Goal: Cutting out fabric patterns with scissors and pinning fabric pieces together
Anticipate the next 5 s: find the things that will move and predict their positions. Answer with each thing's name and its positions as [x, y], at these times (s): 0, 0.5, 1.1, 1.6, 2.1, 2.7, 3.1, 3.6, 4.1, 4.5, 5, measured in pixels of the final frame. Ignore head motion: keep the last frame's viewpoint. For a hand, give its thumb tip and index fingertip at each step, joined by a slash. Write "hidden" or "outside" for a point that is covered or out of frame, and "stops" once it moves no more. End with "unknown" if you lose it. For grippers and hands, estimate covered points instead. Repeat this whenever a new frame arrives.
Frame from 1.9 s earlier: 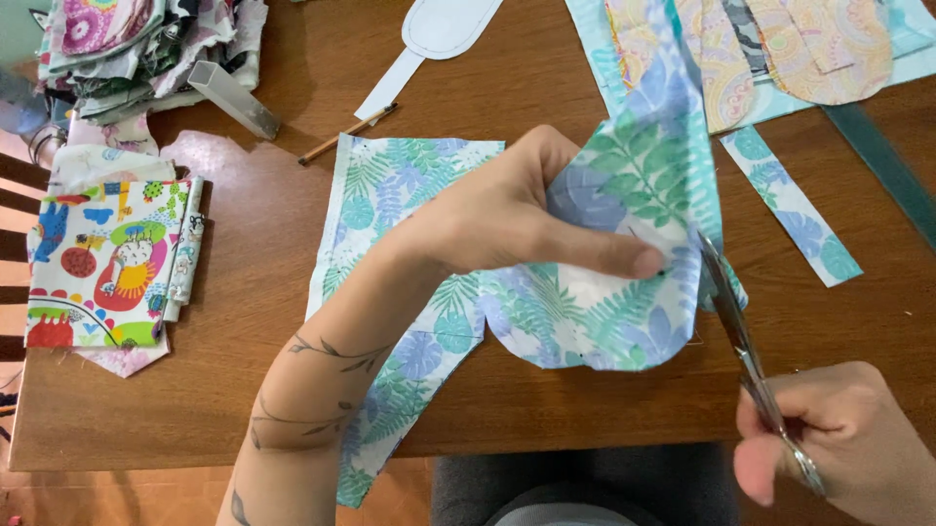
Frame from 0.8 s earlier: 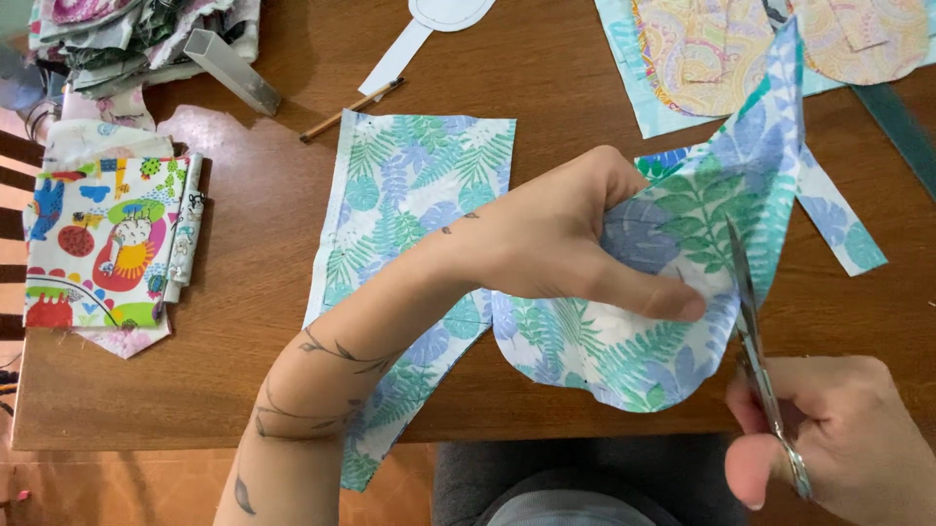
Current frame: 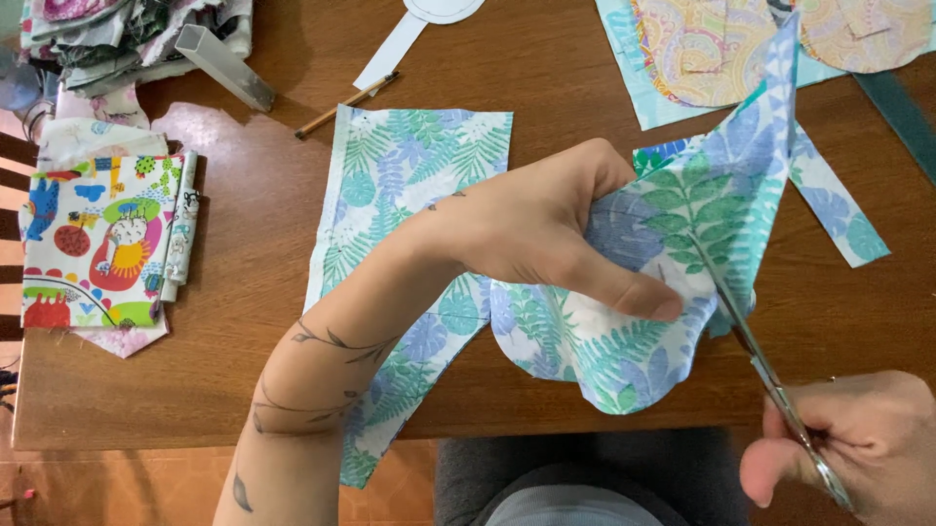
metal scissors: [763, 368] [777, 371] [751, 358] [754, 355] [763, 367] [766, 354] [789, 281] [792, 279] [851, 293] [849, 299] [840, 322]
oval leaf-print fabric piece: [611, 300] [616, 303] [615, 327] [606, 326] [596, 320] [593, 306] [693, 185] [687, 115] [743, 129] [752, 127] [751, 135]
leaf-print fabric offcut: [760, 161] [741, 181] [836, 256] [813, 265] [801, 269] [786, 250] [796, 216] [784, 246] outside outside outside
left hand: [674, 315]/[649, 301] [674, 321]/[619, 300] [723, 306]/[717, 302] [714, 308]/[692, 309] [706, 318]/[687, 314] [691, 303]/[666, 285] [696, 461]/[619, 382] [649, 125]/[681, 90] [753, 233]/[767, 149] [760, 227]/[769, 154] [740, 233]/[756, 184]
right hand: [743, 478]/[796, 479] [757, 476]/[807, 481] [755, 485]/[782, 452] [734, 476]/[787, 455] [742, 478]/[805, 476] [757, 456]/[817, 462] [760, 390]/[799, 407] [746, 382]/[754, 406] [813, 421]/[768, 397] [793, 409]/[785, 416] [790, 439]/[796, 438]

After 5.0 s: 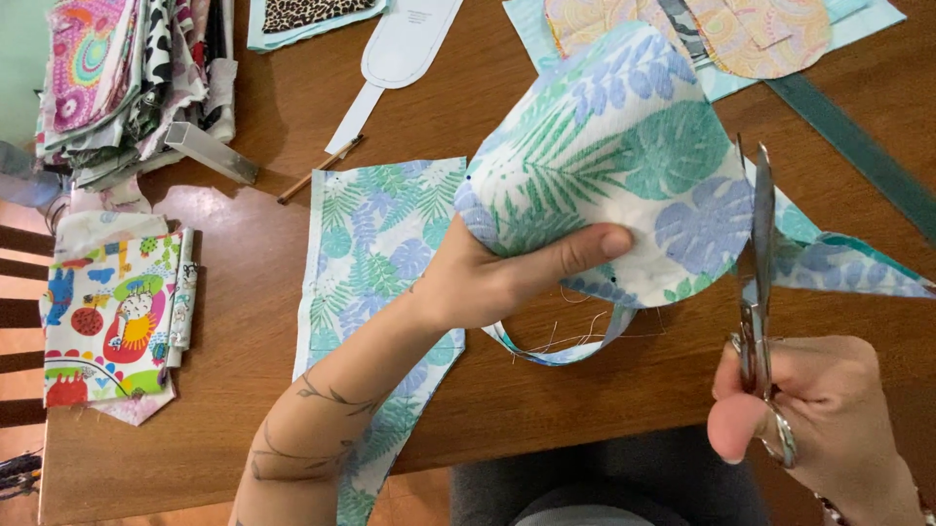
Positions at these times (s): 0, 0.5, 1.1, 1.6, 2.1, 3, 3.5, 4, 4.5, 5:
metal scissors: [755, 310] [758, 319] [749, 305] [774, 278] [875, 282] [906, 287] [910, 299] [901, 270] [901, 216] outside
oval leaf-print fabric piece: [611, 164] [604, 165] [618, 188] [552, 137] [519, 171] stops
leaf-print fabric offcut: [797, 256] [616, 326] [616, 326] [616, 326] [616, 326] [679, 274] [684, 315] [680, 310] [734, 200] outside
left hand: [618, 246]/[629, 202] [610, 238]/[621, 197] [620, 265]/[639, 200] [564, 173]/[557, 122] [560, 228]/[450, 225] [651, 303]/[653, 307] [617, 365]/[631, 351] [638, 352]/[666, 336] [742, 154]/[774, 110] outside/[911, 88]
right hand: [718, 424]/[743, 425] [709, 422]/[745, 436] [705, 406]/[734, 417] [730, 353]/[742, 393] [756, 291]/[740, 338] [790, 253]/[848, 288] [847, 236]/[883, 284] [774, 246]/[834, 279] [785, 260]/[784, 255] [886, 290]/[916, 277]

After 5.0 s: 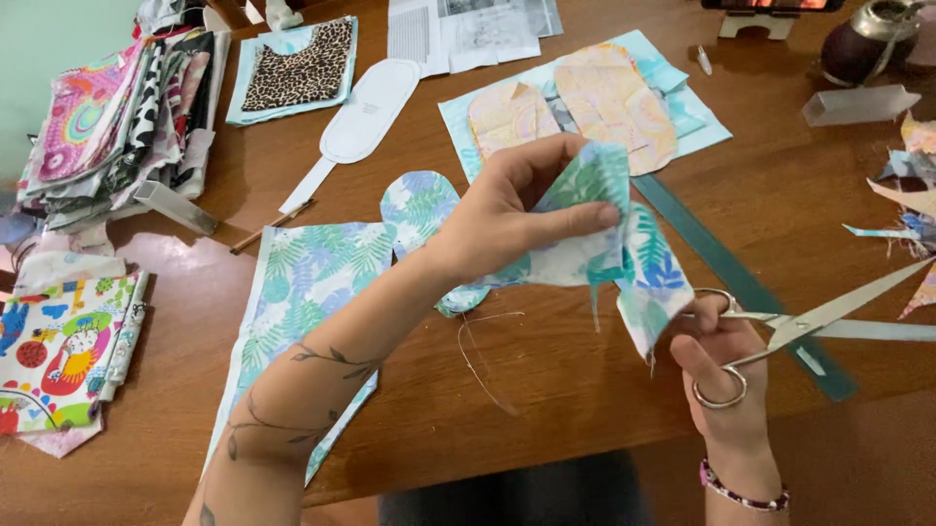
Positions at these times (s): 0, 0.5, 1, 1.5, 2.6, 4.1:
metal scissors: [782, 330] [774, 337] [772, 360] [900, 395] [753, 394] [470, 190]
oval leaf-print fabric piece: [427, 222] [427, 222] [427, 222] [427, 222] [427, 222] [456, 231]
leaf-print fabric offcut: [600, 241] [556, 314] [499, 235] [800, 72] outside hidden
left hand: [613, 216]/[600, 200] [575, 295]/[614, 266] [496, 201]/[514, 167] [719, 75]/[689, 83] outside [429, 214]/[402, 185]
right hand: [677, 340]/[706, 331] [626, 355]/[686, 329] [666, 350]/[683, 346] [753, 352]/[757, 358] [663, 361]/[617, 342] [482, 231]/[538, 252]

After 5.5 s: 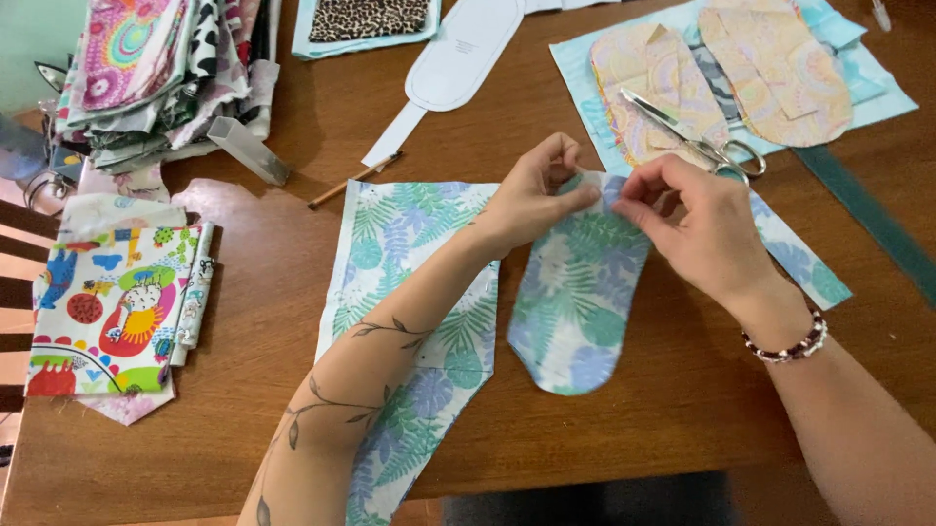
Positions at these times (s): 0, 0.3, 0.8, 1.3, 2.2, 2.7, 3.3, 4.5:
oval leaf-print fabric piece: [581, 285] [591, 286] [599, 219] [599, 253] [659, 203] [660, 217] [689, 275] [598, 315]
left hand: [596, 193]/[565, 174] [608, 217]/[600, 165] [568, 200]/[576, 188] [595, 211]/[616, 202] [569, 212]/[568, 205] [588, 184]/[601, 189] [617, 206]/[625, 208] [580, 213]/[578, 222]
right hand: [616, 205]/[629, 198] [649, 201]/[659, 191] [746, 213]/[704, 188] [639, 201]/[625, 196] [719, 156]/[713, 156] [672, 182]/[675, 172] [636, 185]/[636, 190] [749, 232]/[788, 198]

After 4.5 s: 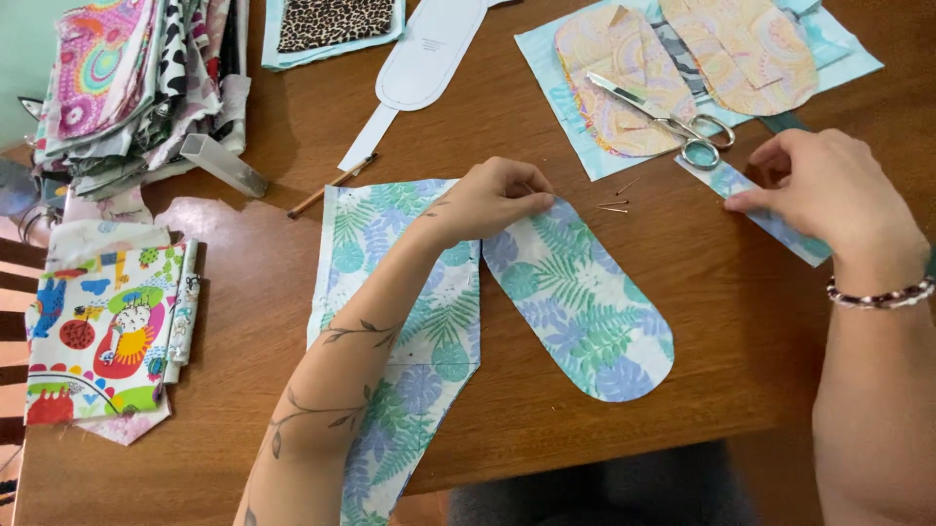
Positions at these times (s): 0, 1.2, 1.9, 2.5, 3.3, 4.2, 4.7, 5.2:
oval leaf-print fabric piece: [578, 300] [588, 299] [744, 31] [711, 49] stops
narrow leaf-print fabric strip: [752, 206] [617, 291] [759, 26] [744, 28] [744, 28] [744, 28] hidden hidden
small bunch of sewing pins: [614, 202] [614, 202] [614, 202] [614, 202] [614, 202] [614, 202] [608, 218] [564, 175]
left hand: [551, 200]/[550, 209] [557, 229]/[578, 182] [511, 118]/[504, 85] [415, 84]/[411, 48] [427, 339]/[421, 271] [384, 300]/[381, 265] [313, 263]/[303, 242] [212, 173]/[111, 169]
right hand: [721, 204]/[758, 167] [568, 276]/[590, 219] [761, 9]/[766, 10] [657, 118]/[677, 84] [613, 184]/[622, 191] [581, 231]/[587, 197] [606, 222]/[611, 227] [557, 188]/[548, 186]

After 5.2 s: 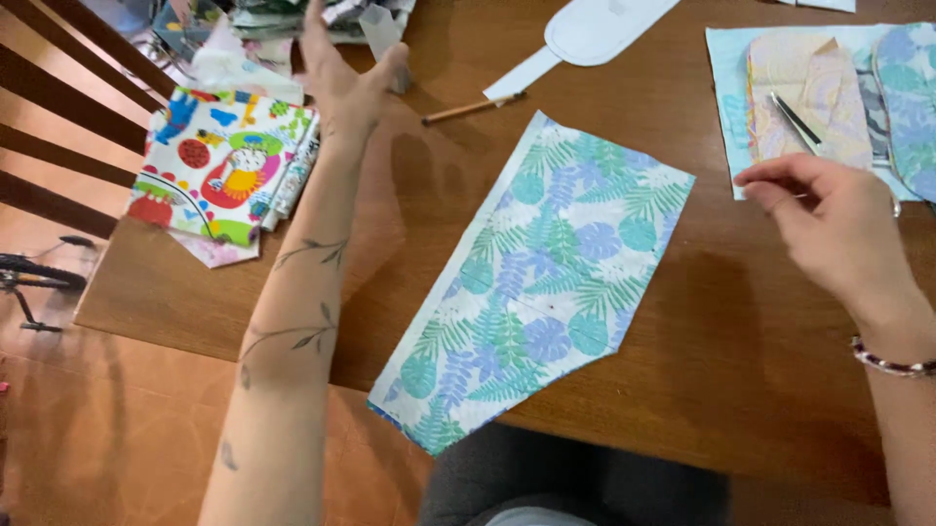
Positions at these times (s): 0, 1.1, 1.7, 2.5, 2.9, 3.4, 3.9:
metal scissors: [804, 134] [804, 134] [825, 159] [813, 330] [777, 485] [742, 444] [729, 449]
large leaf-print fabric panel: [534, 278] [534, 278] [534, 278] [597, 275] [635, 273] [658, 286] [658, 287]
clear plastic pin container: [386, 48] [543, 152] [423, 113] [462, 118] [462, 118] hidden hidden
small bunch of sewing pins: [739, 183] [569, 131] hidden hidden hidden hidden hidden
left hand: [399, 43]/[315, 0] [571, 167]/[566, 123] [442, 115]/[436, 76] [609, 369]/[678, 287] [624, 382]/[704, 295] [635, 388]/[706, 292] [639, 389]/[708, 292]
right hand: [751, 190]/[739, 186] [568, 138]/[591, 130] [858, 192]/[861, 182] [791, 384]/[836, 363] outside [807, 520]/[806, 511] outside/[799, 516]

